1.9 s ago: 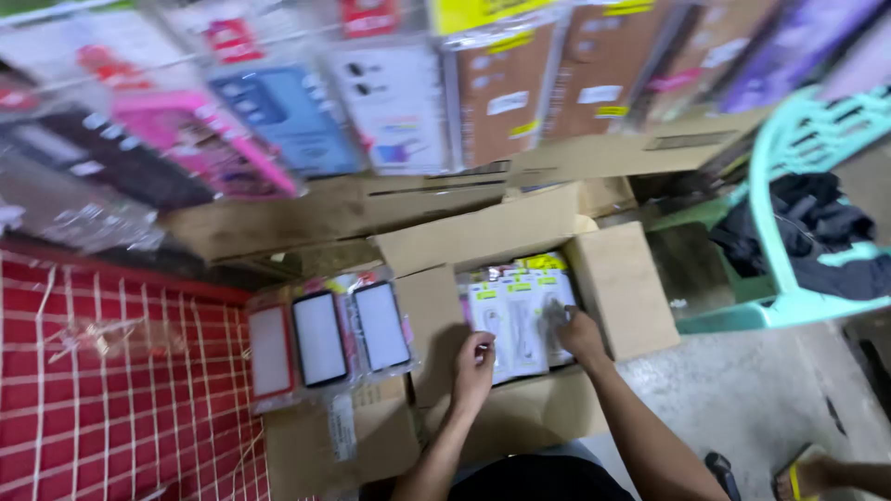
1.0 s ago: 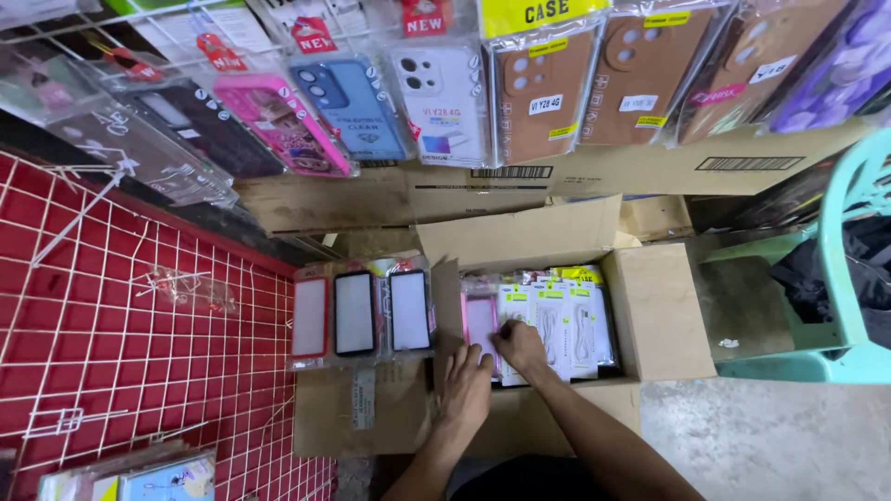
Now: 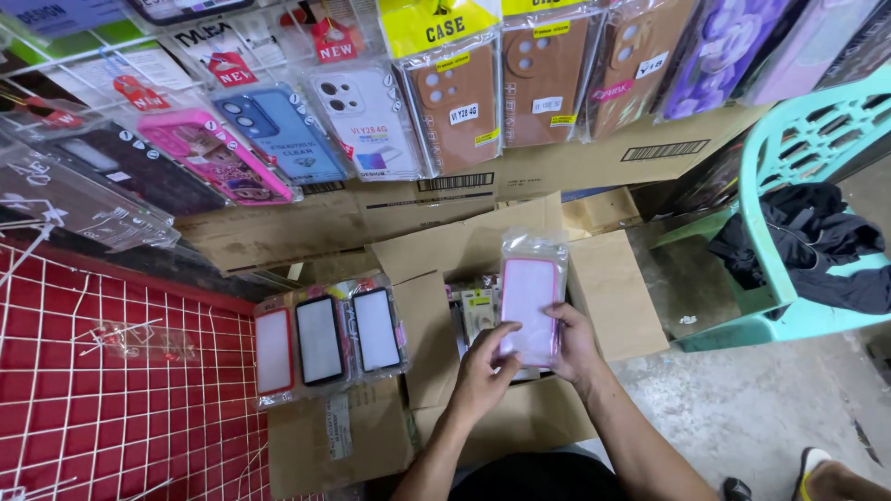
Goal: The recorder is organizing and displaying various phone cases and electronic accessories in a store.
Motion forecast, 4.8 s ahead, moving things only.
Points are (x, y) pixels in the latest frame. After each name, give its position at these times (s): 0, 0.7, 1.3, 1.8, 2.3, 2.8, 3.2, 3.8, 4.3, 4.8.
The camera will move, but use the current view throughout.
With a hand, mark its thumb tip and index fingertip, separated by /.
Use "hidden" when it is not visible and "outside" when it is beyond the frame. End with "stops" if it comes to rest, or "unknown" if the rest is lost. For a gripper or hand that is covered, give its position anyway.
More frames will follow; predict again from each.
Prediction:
pink phone case: (529, 310) (511, 299) (514, 305) (511, 311) (508, 307) (508, 309) (527, 303) (525, 311) (528, 313) (523, 319)
clear plastic sleeve: (532, 299) (516, 287) (522, 291) (523, 297) (521, 296) (519, 302) (540, 293) (538, 300) (541, 302) (534, 307)
left hand: (520, 356)/(518, 325) (498, 372)/(494, 361) (483, 355)/(486, 350) (464, 348)/(466, 339) (465, 340)/(460, 324) (499, 365)/(489, 340) (489, 350)/(489, 340) (471, 350)/(472, 336) (480, 354)/(480, 346) (480, 357)/(491, 352)
right hand: (550, 309)/(535, 305) (541, 276)/(496, 267) (562, 285)/(502, 267) (576, 279)/(530, 261) (574, 276)/(548, 261) (567, 271)/(518, 261) (592, 288)/(547, 251) (590, 292)/(530, 268) (599, 302)/(536, 268) (592, 298)/(524, 277)

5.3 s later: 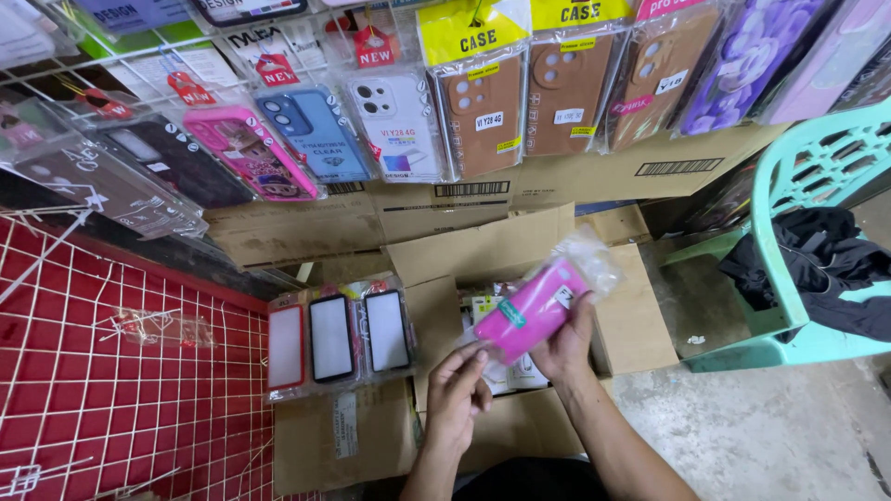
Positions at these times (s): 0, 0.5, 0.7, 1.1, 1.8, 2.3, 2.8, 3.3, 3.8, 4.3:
pink phone case: (530, 310) (533, 316) (538, 315) (545, 318) (538, 323) (539, 318) (536, 319) (526, 320) (480, 356) (463, 324)
clear plastic sleeve: (542, 301) (545, 308) (554, 306) (563, 309) (553, 313) (554, 309) (551, 309) (546, 308) (549, 304) (532, 292)
left hand: (482, 358)/(488, 347) (495, 381)/(490, 352) (486, 365)/(483, 349) (488, 343)/(485, 346) (475, 345)/(482, 348) (478, 357)/(481, 349) (487, 346)/(487, 345) (479, 341)/(479, 344) (440, 374)/(438, 360) (423, 349)/(419, 334)
right hand: (599, 293)/(537, 275) (595, 284)/(546, 260) (606, 297)/(555, 257) (594, 321)/(565, 263) (591, 318)/(555, 264) (610, 308)/(560, 259) (609, 307)/(539, 276) (598, 284)/(563, 265) (612, 275)/(574, 256) (560, 283)/(520, 273)

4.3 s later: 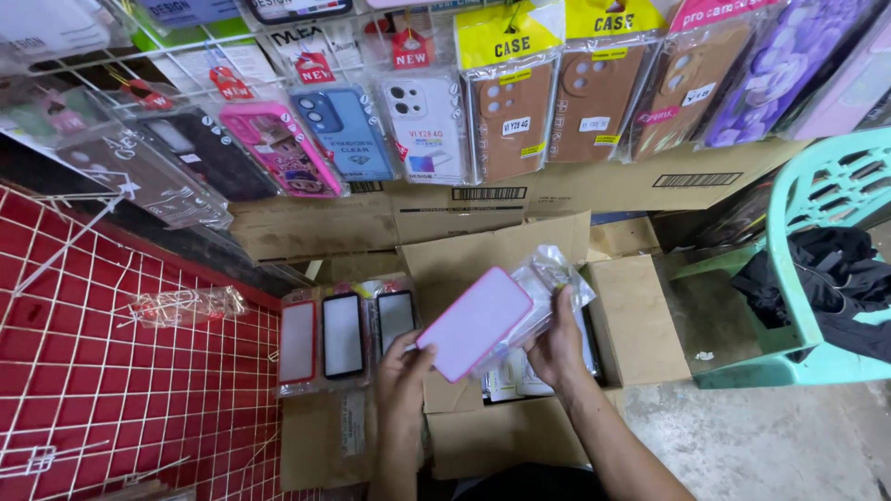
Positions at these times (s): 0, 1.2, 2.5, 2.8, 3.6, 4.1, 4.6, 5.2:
pink phone case: (473, 324) (387, 336) (408, 328) stops
clear plastic sleeve: (543, 295) (387, 328) (408, 322) stops
white and green cable package: hidden (563, 335) (576, 343) (588, 326) (568, 310) (565, 320) (577, 344) (575, 357)
coiled white cable: hidden (563, 338) (575, 343) (588, 326) hidden hidden (571, 352) (573, 347)
left hand: (432, 347)/(428, 332) (407, 381)/(389, 375) (503, 377)/(504, 361) (531, 370)/(529, 355) (574, 372)/(563, 332) (599, 400)/(567, 345) (541, 375)/(533, 338) (570, 401)/(573, 365)
right hand: (571, 288)/(531, 276) (416, 327)/(415, 321) (573, 359)/(587, 348) (584, 346)/(605, 332) (579, 322)/(565, 303) (579, 331)/(561, 316) (590, 323)/(579, 289) (600, 333)/(557, 314)

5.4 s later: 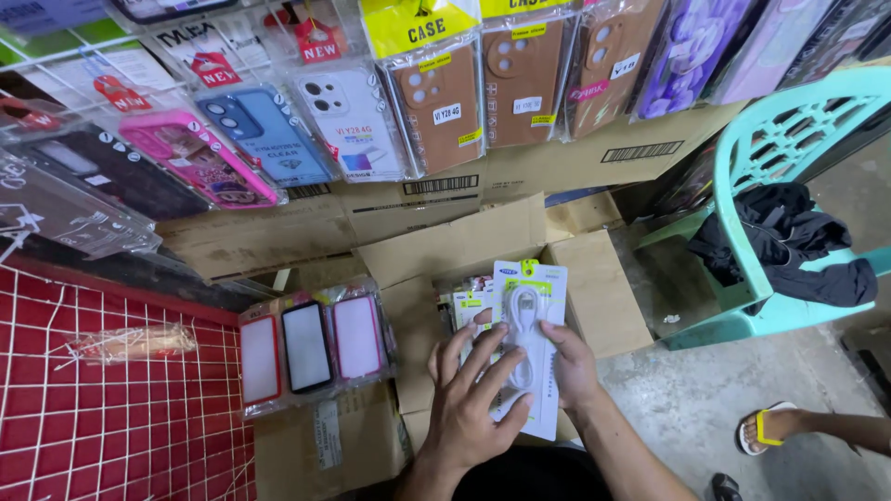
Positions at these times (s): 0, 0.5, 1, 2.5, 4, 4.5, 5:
white and green cable package: (529, 348) (520, 356) (521, 360) (503, 333) (514, 350) (511, 348) (477, 345)
coiled white cable: (523, 338) (513, 338) (509, 335) (478, 307) (469, 344) (510, 351) (473, 340)
left hand: (530, 397)/(521, 352) (525, 345)/(495, 316) (525, 337)/(493, 308) (493, 316)/(481, 304) (449, 308)/(441, 291) (505, 309)/(468, 266) (479, 369)/(471, 351)
right hand: (548, 323)/(512, 309) (552, 323)/(509, 318) (547, 330)/(503, 324) (497, 365)/(499, 307) (516, 318)/(500, 305) (506, 335)/(501, 300) (477, 332)/(479, 303)

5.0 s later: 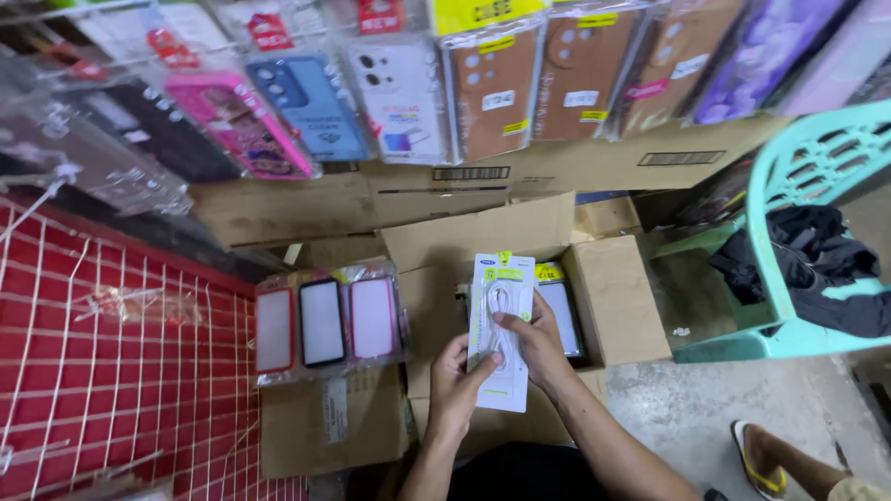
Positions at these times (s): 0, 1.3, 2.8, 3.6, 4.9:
white and green cable package: (501, 331) (278, 446) (306, 423) stops
coiled white cable: (498, 326) (278, 434) (303, 426) stops
white and green cable package: hidden (480, 333) (534, 312) (556, 313) (560, 326)
coiled white cable: hidden (481, 337) (533, 309) (551, 318) (552, 308)
left hand: (497, 355)/(490, 338) (295, 460)/(276, 457) (527, 340)/(524, 321) (554, 347)/(537, 310) (567, 323)/(545, 294)
right hand: (499, 319)/(503, 290) (295, 440)/(291, 401) (549, 332)/(559, 312) (576, 309)/(545, 306) (590, 319)/(550, 307)

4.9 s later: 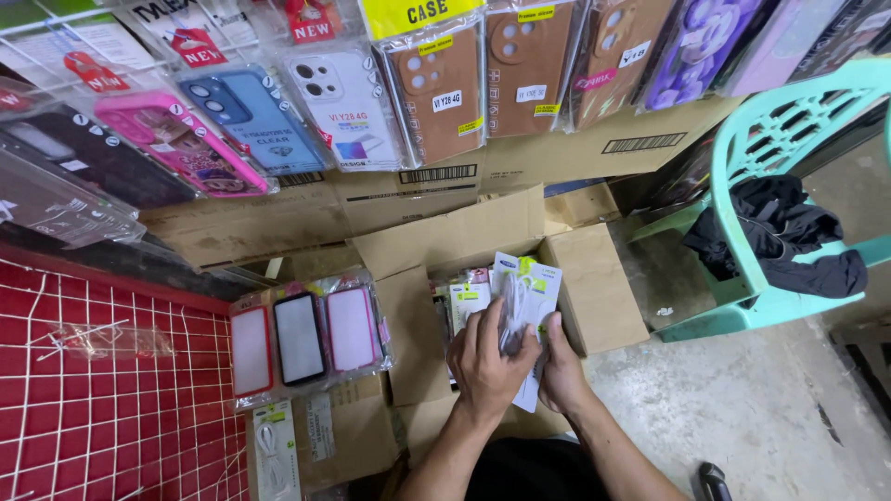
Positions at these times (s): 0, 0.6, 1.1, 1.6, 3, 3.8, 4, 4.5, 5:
white and green cable package: (521, 330) (523, 327) (513, 309) (520, 317) (520, 347) (440, 332) (373, 368) (259, 481) (253, 459)
coiled white cable: (511, 312) (508, 289) (495, 279) (475, 282) (518, 353) (440, 331) (372, 368) (262, 485) (253, 460)
left hand: (528, 326)/(501, 297) (523, 306)/(496, 278) (499, 302)/(490, 274) (475, 283)/(472, 282) (528, 308)/(519, 283) (436, 380)/(431, 363) (375, 415)/(370, 400) outside (262, 494)/(252, 490)
right hand: (558, 316)/(519, 306) (546, 325)/(514, 317) (512, 335)/(518, 289) (527, 349)/(503, 306) (544, 309)/(509, 306) (445, 328)/(452, 293) (383, 362)/(384, 327) (279, 466)/(277, 440) (267, 447)/(268, 413)

